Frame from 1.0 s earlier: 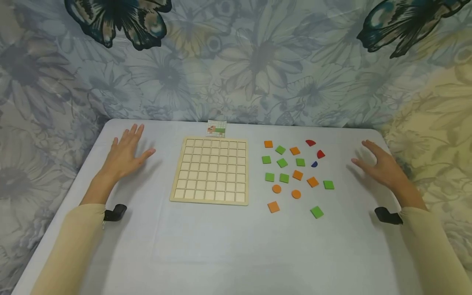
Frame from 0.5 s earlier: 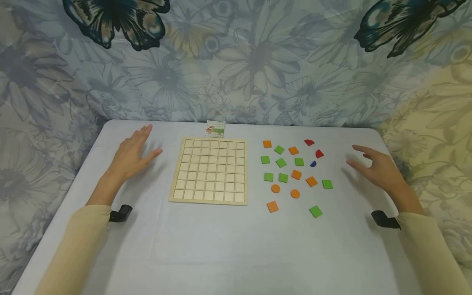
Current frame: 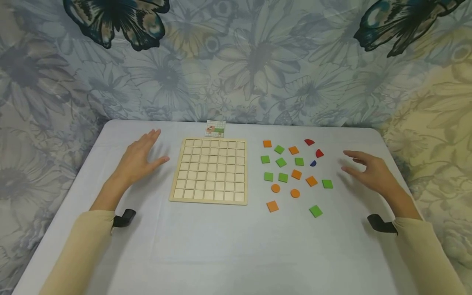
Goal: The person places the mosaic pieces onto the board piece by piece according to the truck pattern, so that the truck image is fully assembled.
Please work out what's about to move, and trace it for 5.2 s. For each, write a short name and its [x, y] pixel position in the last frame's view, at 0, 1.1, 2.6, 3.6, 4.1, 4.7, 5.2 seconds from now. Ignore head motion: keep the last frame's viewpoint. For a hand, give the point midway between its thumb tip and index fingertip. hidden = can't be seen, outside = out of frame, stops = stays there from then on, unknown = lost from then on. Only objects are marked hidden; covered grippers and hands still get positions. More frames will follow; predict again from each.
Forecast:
green square tile: [327, 184] [327, 184] [327, 184] [322, 176] [311, 172] [300, 172] [288, 170]
left hand: [170, 145] [183, 171] [187, 184] stops
right hand: [351, 161] [346, 172] [335, 182] [329, 175] [318, 171] [307, 171] [296, 169]

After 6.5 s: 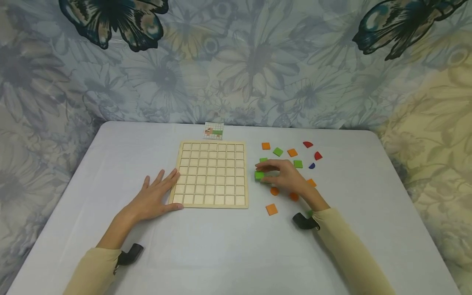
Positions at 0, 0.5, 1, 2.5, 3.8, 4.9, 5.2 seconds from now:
green square tile: [260, 175] [251, 173] [245, 172] [240, 172] stops
right hand: [265, 174] [258, 171] [249, 171] [249, 171] [279, 176] [289, 181] [289, 180]

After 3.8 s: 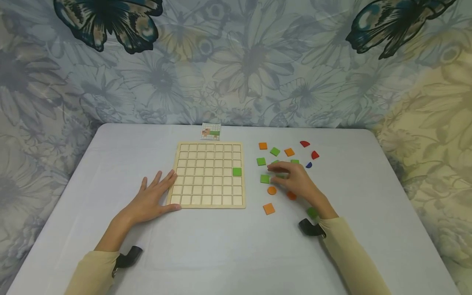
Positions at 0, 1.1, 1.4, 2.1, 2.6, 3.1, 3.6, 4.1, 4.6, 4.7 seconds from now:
green square tile: hidden [279, 179] [279, 179] [273, 176] [268, 175] [262, 177] [256, 177] [246, 180] [236, 180] [236, 180]
right hand: [276, 175] [285, 180] [286, 180] [278, 176] [273, 176] [267, 177] [261, 178] [251, 180] [241, 180] [241, 181]

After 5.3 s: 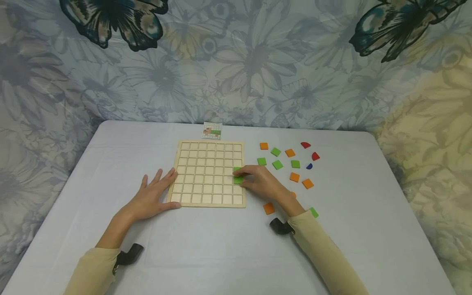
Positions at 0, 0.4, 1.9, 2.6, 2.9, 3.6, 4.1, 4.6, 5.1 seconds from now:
green square tile: hidden hidden [266, 179] [264, 178] [262, 178] [253, 176] [244, 172] [238, 170] [230, 171]
right hand: [243, 182] [243, 183] [271, 180] [270, 178] [267, 178] [258, 176] [249, 172] [244, 171] [235, 171]

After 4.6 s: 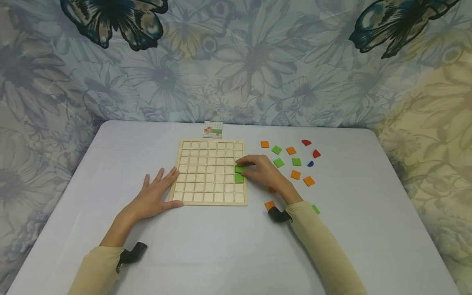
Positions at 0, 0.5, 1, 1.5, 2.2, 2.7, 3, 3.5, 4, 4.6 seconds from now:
green square tile: [239, 169] [231, 169] stops
right hand: [245, 169] [236, 170] [234, 170] [233, 170] [246, 172] [261, 167] [270, 166] [282, 163] stops

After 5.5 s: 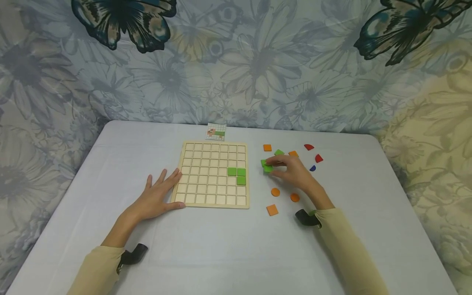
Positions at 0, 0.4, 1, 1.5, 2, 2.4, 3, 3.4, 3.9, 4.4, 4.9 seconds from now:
green square tile: [268, 169] [260, 171] [248, 173] [239, 176] [234, 179] stops
right hand: [274, 169] [266, 171] [253, 174] [243, 178] [238, 181] [235, 182] [237, 182] [247, 179] [263, 180] [289, 182] [308, 194]

